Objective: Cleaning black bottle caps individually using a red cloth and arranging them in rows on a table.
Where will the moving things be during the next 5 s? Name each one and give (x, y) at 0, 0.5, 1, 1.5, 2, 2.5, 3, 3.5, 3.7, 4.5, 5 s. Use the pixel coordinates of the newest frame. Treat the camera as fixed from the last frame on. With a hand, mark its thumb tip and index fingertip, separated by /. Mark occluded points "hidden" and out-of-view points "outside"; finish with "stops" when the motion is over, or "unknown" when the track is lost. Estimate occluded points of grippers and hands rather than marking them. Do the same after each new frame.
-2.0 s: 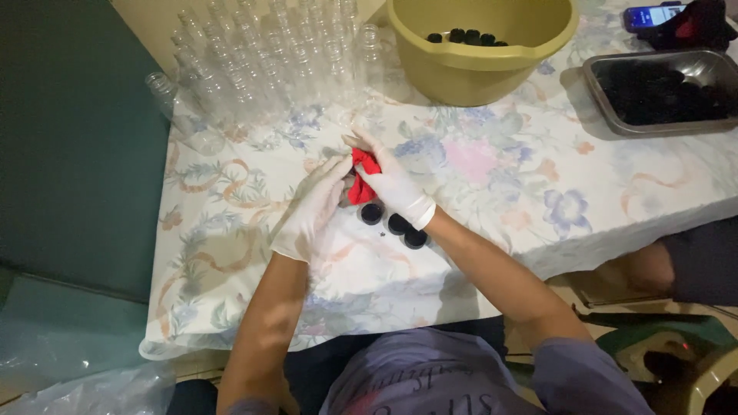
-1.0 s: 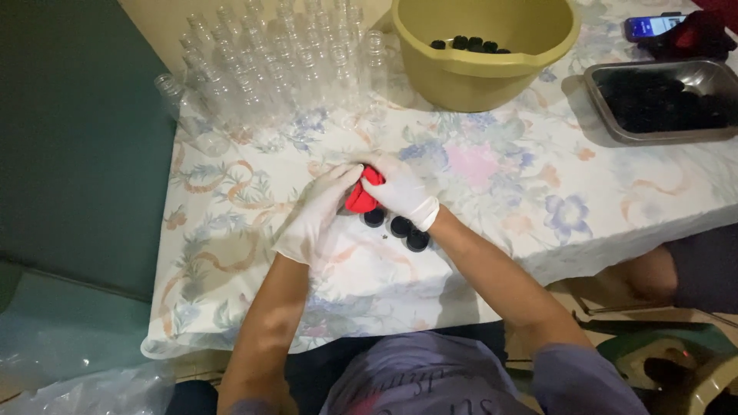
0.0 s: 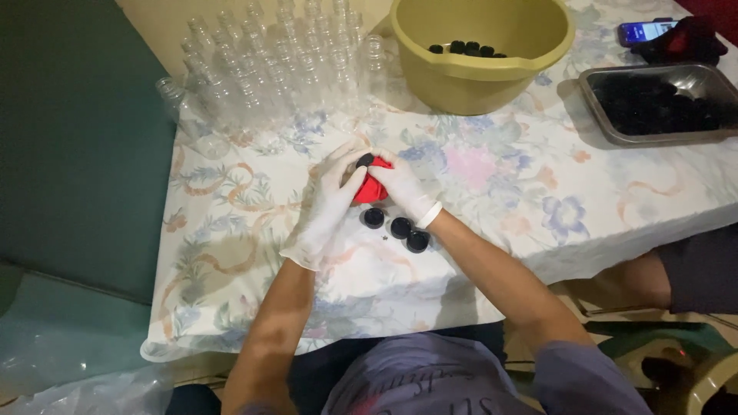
black bottle cap: (364, 160) (363, 174) (364, 173) (364, 171) (364, 164) (364, 165) (365, 164) (357, 175) (360, 174) stops
left hand: (366, 168)/(368, 150) (361, 164)/(352, 152) (365, 165)/(355, 157) (364, 169)/(358, 152) (370, 172)/(360, 147) (365, 171)/(357, 150) (369, 178)/(359, 146) (357, 161)/(352, 147) (359, 166)/(358, 151) (366, 180)/(358, 144) (358, 161)/(353, 152)
right hand: (360, 169)/(357, 153) (359, 174)/(353, 163) (365, 178)/(353, 155) (370, 170)/(362, 146) (367, 164)/(363, 148) (364, 163)/(361, 147) (369, 171)/(362, 137) (358, 174)/(354, 156) (359, 172)/(358, 157) (369, 171)/(365, 144) (366, 170)/(360, 151)

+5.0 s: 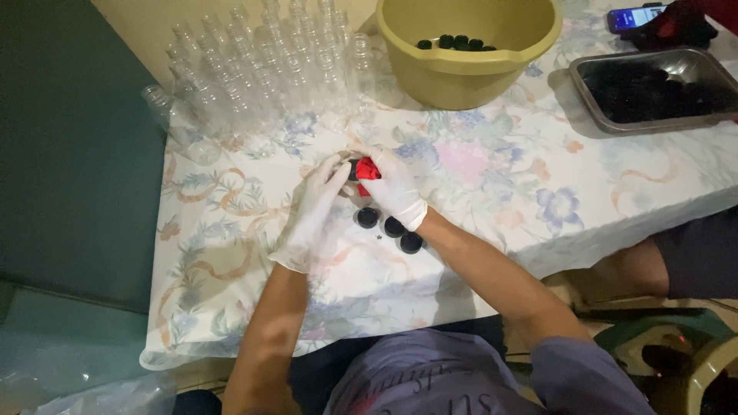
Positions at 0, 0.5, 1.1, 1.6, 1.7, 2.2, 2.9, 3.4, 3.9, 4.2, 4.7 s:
red cloth: (367, 171) (369, 169) (368, 170) (367, 171) (367, 171) (368, 172) (368, 172) (366, 189) (363, 190) (374, 162) (352, 179)
black bottle cap: (353, 169) (354, 166) (354, 166) (353, 166) (354, 166) (354, 167) (353, 166) (352, 173) (349, 168) (347, 160) (337, 155)
left hand: (349, 162)/(344, 153) (353, 173)/(343, 144) (353, 171)/(347, 147) (355, 173)/(349, 150) (354, 174)/(348, 149) (357, 175)/(349, 151) (358, 171)/(355, 158) (348, 168)/(353, 162) (343, 161)/(347, 154) (354, 164)/(350, 149) (340, 160)/(333, 147)
right hand: (357, 170)/(350, 152) (359, 164)/(353, 145) (360, 167)/(353, 151) (358, 166)/(352, 151) (359, 167)/(353, 152) (362, 170)/(352, 151) (357, 172)/(355, 140) (352, 173)/(353, 139) (345, 173)/(350, 141) (367, 139)/(373, 122) (331, 174)/(331, 156)

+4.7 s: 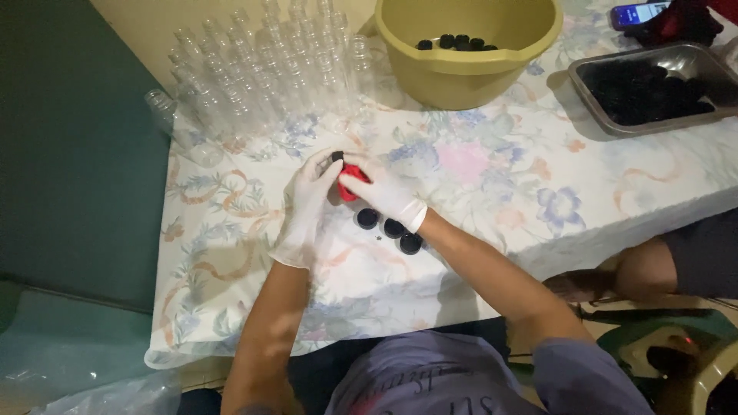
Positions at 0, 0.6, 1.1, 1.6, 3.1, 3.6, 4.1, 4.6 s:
red cloth: (352, 181) (353, 189) (359, 185) (357, 189) (384, 158) (364, 180) (363, 184) (358, 186)
black bottle cap: (338, 157) (345, 165) hidden hidden (342, 171) (341, 171) (342, 174) (337, 175)
left hand: (340, 162)/(334, 149) (338, 160)/(339, 160) (346, 168)/(350, 164) (342, 169)/(351, 160) (334, 156)/(346, 167) (336, 158)/(342, 164) stops
right hand: (331, 177)/(331, 158) (338, 176)/(342, 170) (343, 167)/(351, 173) (339, 174)/(345, 176) (376, 133)/(377, 136) (346, 158)/(347, 163) (338, 182)/(341, 178) (339, 179)/(346, 177)

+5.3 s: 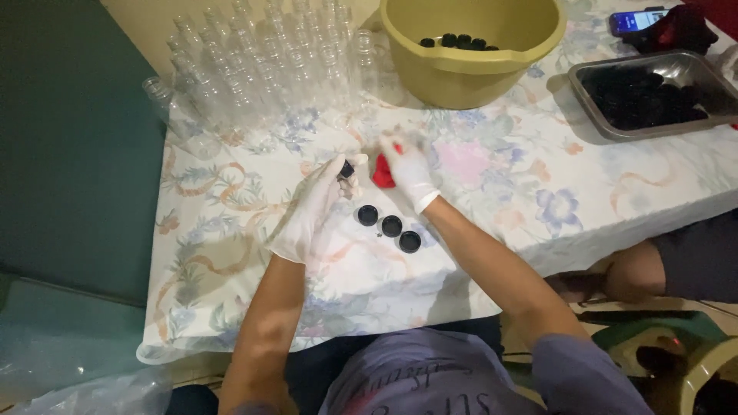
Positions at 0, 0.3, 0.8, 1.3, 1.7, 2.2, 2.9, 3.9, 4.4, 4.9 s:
red cloth: (384, 169) (375, 173) (359, 184) (368, 176) (354, 180) (358, 182) stops
left hand: (347, 156)/(356, 163) (346, 155)/(355, 161) (341, 155)/(349, 157) (348, 160)/(346, 152) (331, 154)/(337, 163) (339, 155)/(346, 157) (344, 155)/(343, 163) (345, 159)/(347, 157) (342, 155)/(344, 160) (336, 152)/(340, 149)
right hand: (375, 145)/(377, 159) (363, 150)/(363, 158) (343, 172)/(333, 157) (355, 161)/(364, 154) (334, 189)/(332, 169) (337, 183)/(336, 167) (339, 180)/(337, 166) (341, 185)/(343, 168) (340, 189)/(339, 168) (343, 179)/(342, 166)

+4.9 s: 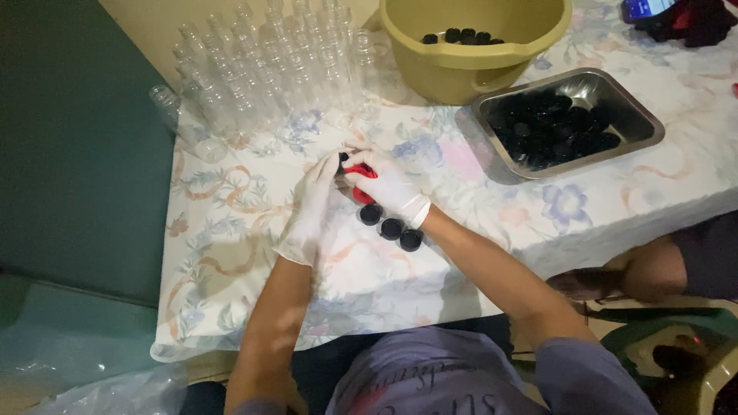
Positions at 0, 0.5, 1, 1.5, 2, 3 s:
red cloth: (362, 180) (360, 182) (366, 184) (367, 190) (365, 196) (363, 196)
black bottle cap: (344, 159) (341, 155) (352, 158) (359, 166) (353, 176) (351, 172)
left hand: (337, 151)/(342, 148) (350, 163)/(334, 142) (357, 165)/(348, 144) (364, 174)/(351, 147) (353, 174)/(349, 148) (349, 169)/(345, 145)
right hand: (344, 177)/(343, 164) (350, 158)/(347, 143) (363, 155)/(355, 145) (359, 160)/(354, 148) (346, 163)/(340, 161) (347, 161)/(343, 159)

